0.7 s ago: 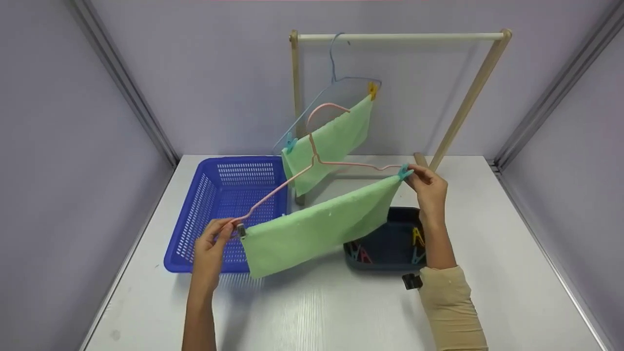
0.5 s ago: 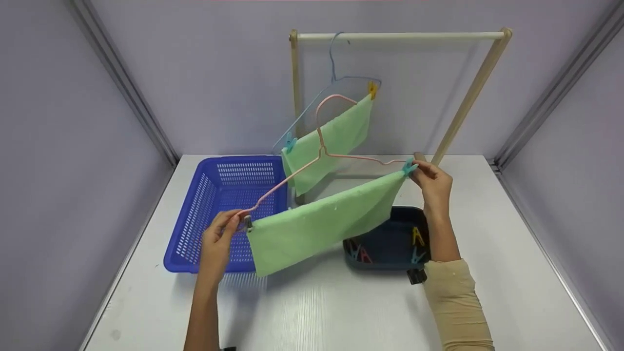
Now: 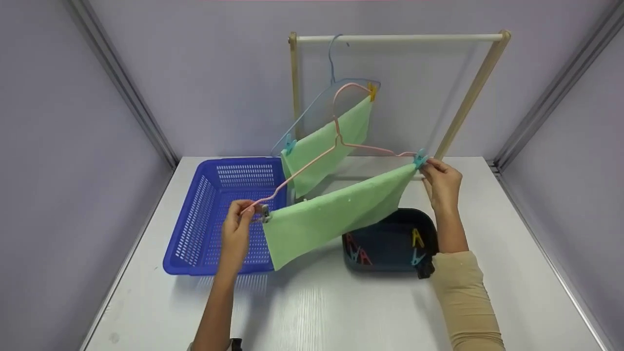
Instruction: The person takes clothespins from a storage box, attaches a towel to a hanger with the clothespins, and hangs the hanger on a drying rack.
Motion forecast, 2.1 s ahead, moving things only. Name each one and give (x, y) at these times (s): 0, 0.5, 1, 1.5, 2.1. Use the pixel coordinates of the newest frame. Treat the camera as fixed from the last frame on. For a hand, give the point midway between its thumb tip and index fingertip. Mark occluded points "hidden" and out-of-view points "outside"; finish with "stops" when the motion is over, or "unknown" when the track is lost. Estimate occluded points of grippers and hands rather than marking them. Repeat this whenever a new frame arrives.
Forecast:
pink wire hanger: (339, 144) (348, 146) (355, 149) (351, 148) hidden
left hand: (250, 206) (255, 207) (264, 208) (258, 212) unknown

